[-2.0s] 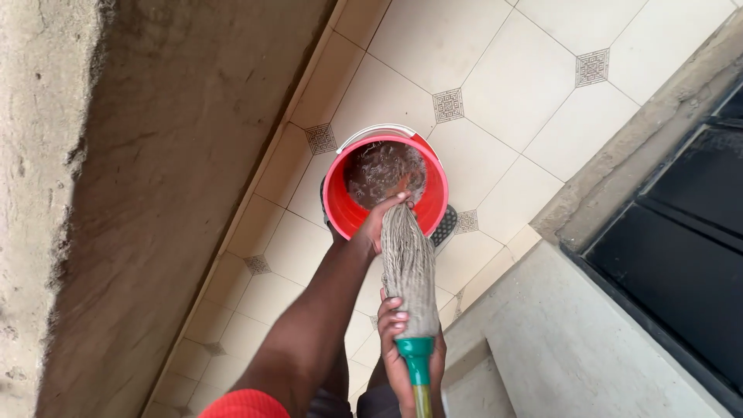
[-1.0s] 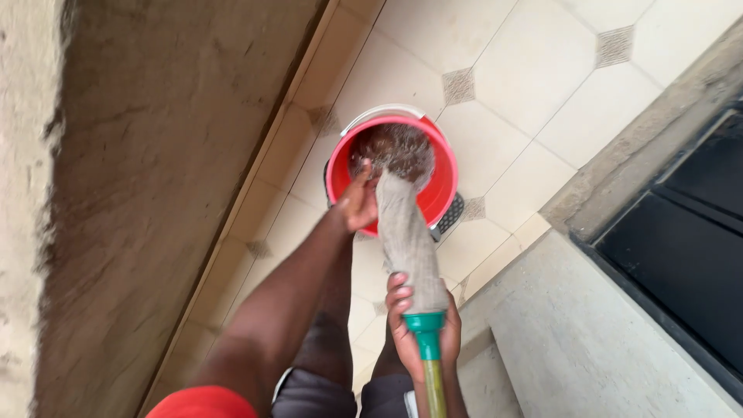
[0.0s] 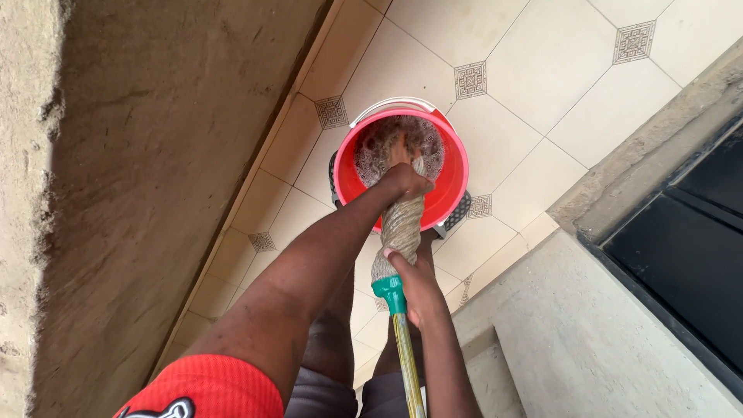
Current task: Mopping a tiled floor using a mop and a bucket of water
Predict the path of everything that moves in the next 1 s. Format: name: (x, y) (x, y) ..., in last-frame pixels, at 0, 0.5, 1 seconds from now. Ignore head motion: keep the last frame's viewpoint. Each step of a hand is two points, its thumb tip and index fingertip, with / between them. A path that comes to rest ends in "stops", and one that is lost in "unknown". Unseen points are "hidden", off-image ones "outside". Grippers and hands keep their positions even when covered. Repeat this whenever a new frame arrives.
string mop with green collar and yellow handle: (388, 282) (382, 290) (381, 297)
left hand: (438, 189)/(419, 186) (419, 184)/(412, 177) (423, 174)/(416, 178)
right hand: (380, 245)/(393, 249) (365, 229)/(402, 223) (363, 237)/(409, 229)

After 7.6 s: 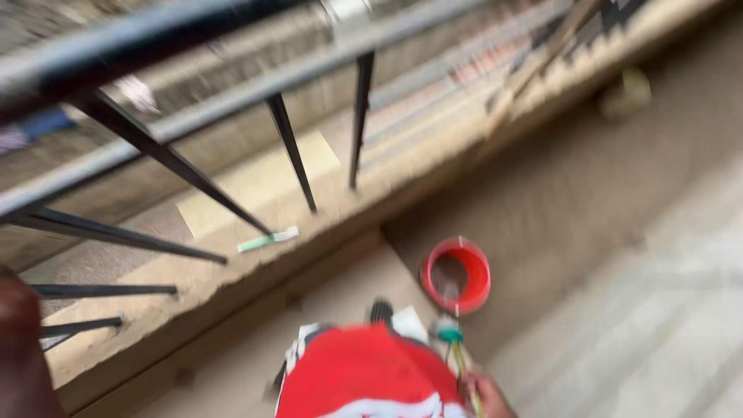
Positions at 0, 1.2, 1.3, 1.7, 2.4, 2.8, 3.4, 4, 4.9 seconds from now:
string mop with green collar and yellow handle: (449, 334) hidden hidden hidden outside outside outside outside outside

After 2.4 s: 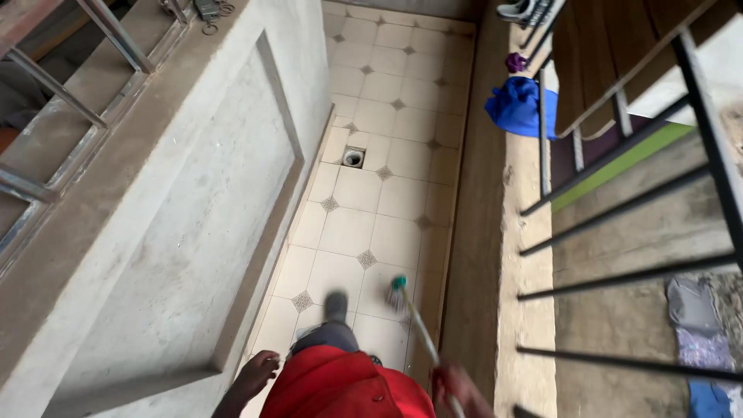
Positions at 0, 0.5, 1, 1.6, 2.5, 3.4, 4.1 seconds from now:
string mop with green collar and yellow handle: (399, 283) (390, 122) (392, 83) (402, 82) (427, 48) (414, 109) (329, 105)
left hand: (276, 362)/(279, 362) (295, 294)/(293, 297) (416, 173)/(419, 154) (458, 149)/(450, 137) (461, 124)/(449, 109) (445, 176)/(465, 173) (380, 178)/(392, 170)
right hand: (433, 375)/(435, 382) (434, 217)/(428, 216) (445, 158)/(448, 151) (509, 59)/(508, 74) (469, 72)/(479, 83) (537, 168)/(518, 174) (443, 136)/(439, 138)

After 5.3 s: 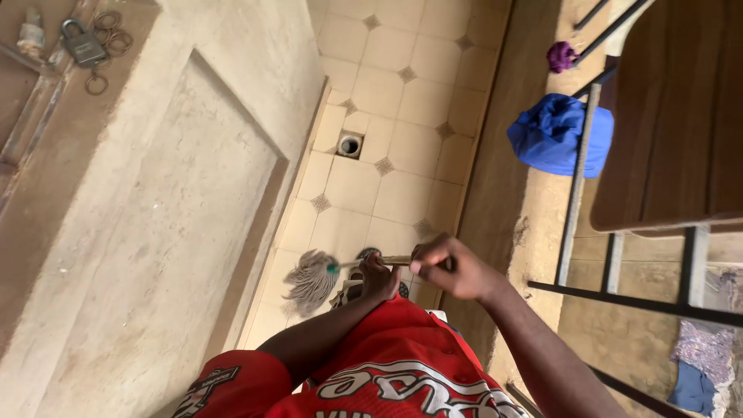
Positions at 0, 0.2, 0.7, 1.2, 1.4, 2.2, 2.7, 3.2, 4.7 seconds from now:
string mop with green collar and yellow handle: (332, 269) (348, 236) (403, 196) (394, 244) (356, 231) (281, 282) (375, 298) (349, 294) outside
left hand: (403, 265)/(381, 255) (421, 256)/(394, 243) (445, 282)/(443, 249) (444, 348)/(445, 332) (412, 343)/(411, 327) (376, 338)/(369, 316) (414, 403)/(422, 376) outside/(399, 402) outside
right hand: (412, 267)/(441, 284) (420, 298)/(456, 313) (451, 327)/(459, 355) outside outside (392, 387)/outside outside outside outside

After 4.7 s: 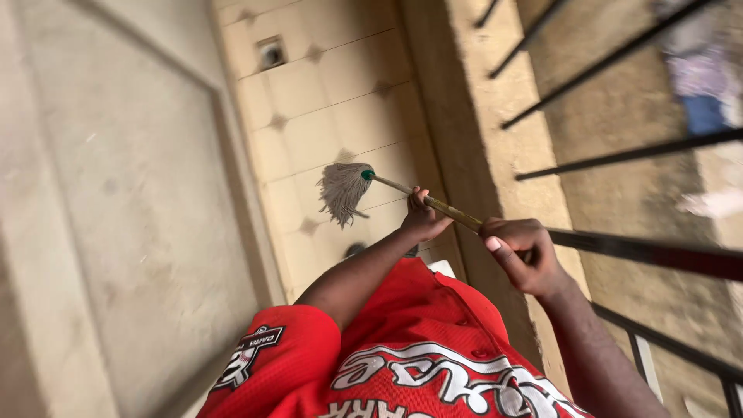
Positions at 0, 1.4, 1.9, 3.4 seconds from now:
string mop with green collar and yellow handle: (367, 175) (219, 270) (269, 281) (340, 282)
left hand: (454, 218)/(428, 194) (334, 304)/(332, 275) (393, 312)/(375, 273) (410, 364)/(414, 355)
right hand: (486, 235)/(512, 267) (354, 338)/(364, 373) (298, 411)/outside outside

